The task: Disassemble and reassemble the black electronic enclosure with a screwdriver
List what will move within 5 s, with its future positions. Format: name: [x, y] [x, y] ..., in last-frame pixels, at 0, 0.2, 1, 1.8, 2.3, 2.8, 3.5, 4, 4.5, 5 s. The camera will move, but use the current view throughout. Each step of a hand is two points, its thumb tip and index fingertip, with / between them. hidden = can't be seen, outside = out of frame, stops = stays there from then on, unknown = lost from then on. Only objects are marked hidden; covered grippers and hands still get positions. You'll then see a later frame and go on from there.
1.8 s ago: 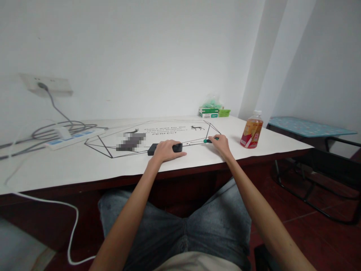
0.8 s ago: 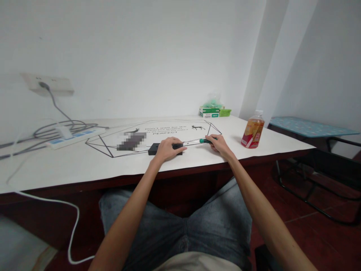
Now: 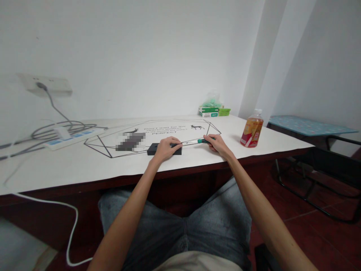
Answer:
left hand: [182, 145]/[182, 146] [183, 145]/[182, 145] [182, 145]/[182, 145] [182, 145]/[183, 147] [182, 145]/[182, 146] [181, 145]/[182, 146] [183, 146]/[183, 145] [184, 153]/[181, 145] stops

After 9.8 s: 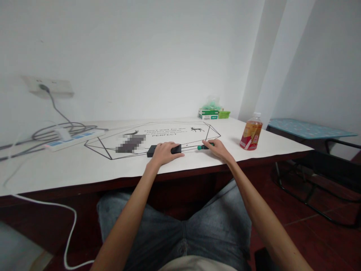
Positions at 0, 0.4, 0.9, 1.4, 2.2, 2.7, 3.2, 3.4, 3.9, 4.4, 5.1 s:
black electronic enclosure: [164, 151] [164, 150] [164, 150] [164, 150] [164, 151] [165, 150] [165, 150] [165, 150] [166, 150] [167, 147] [172, 143]
left hand: [184, 154]/[181, 146] [184, 154]/[180, 146] [184, 154]/[180, 146] [184, 154]/[180, 146] [184, 154]/[181, 146] [184, 154]/[181, 146] [184, 154]/[181, 146] [179, 155]/[178, 146] [166, 155]/[166, 147] [168, 151]/[164, 145] [182, 150]/[168, 147]

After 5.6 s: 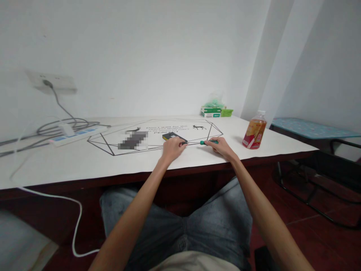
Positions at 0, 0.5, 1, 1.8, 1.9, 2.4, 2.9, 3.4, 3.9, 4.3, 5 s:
green and black screwdriver: [204, 142] [204, 142] [204, 142] [205, 142] [205, 142] [204, 142] [203, 142] [201, 146] [194, 147] [194, 148] [196, 145]
left hand: [186, 144]/[184, 146] [183, 143]/[184, 144] [184, 143]/[185, 145] [183, 145]/[181, 138] stops
right hand: [204, 141]/[207, 146] [204, 141]/[207, 146] [204, 142]/[207, 147] [205, 140]/[209, 146] [204, 140]/[209, 146] [203, 141]/[208, 147] [204, 143]/[207, 144] [201, 146]/[204, 145] [192, 147]/[198, 148] [192, 147]/[198, 151] [195, 147]/[198, 141]

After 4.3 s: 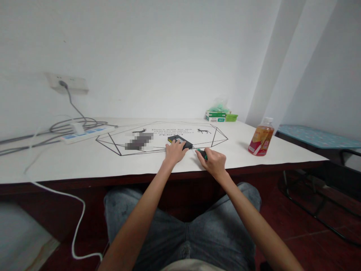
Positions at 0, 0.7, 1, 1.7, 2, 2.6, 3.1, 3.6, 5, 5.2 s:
right hand: [197, 151]/[203, 155] [201, 151]/[204, 145] [199, 150]/[204, 151] [202, 150]/[208, 151] [203, 152]/[207, 148] [204, 151]/[207, 151] [203, 151]/[208, 153] [201, 149]/[208, 150] [198, 150]/[205, 150] [201, 152]/[204, 150]

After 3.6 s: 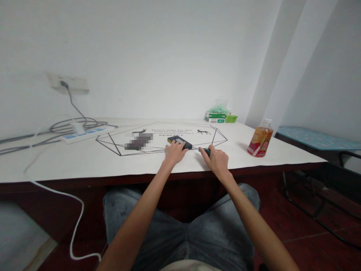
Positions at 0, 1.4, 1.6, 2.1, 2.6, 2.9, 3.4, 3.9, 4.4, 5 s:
right hand: [201, 150]/[207, 151] [198, 151]/[204, 151] [200, 153]/[203, 151] [199, 152]/[205, 153] [198, 152]/[204, 155] [197, 153]/[200, 150] [199, 153]/[202, 150] [199, 154]/[202, 152] [198, 154]/[201, 152] [208, 147]/[210, 149]

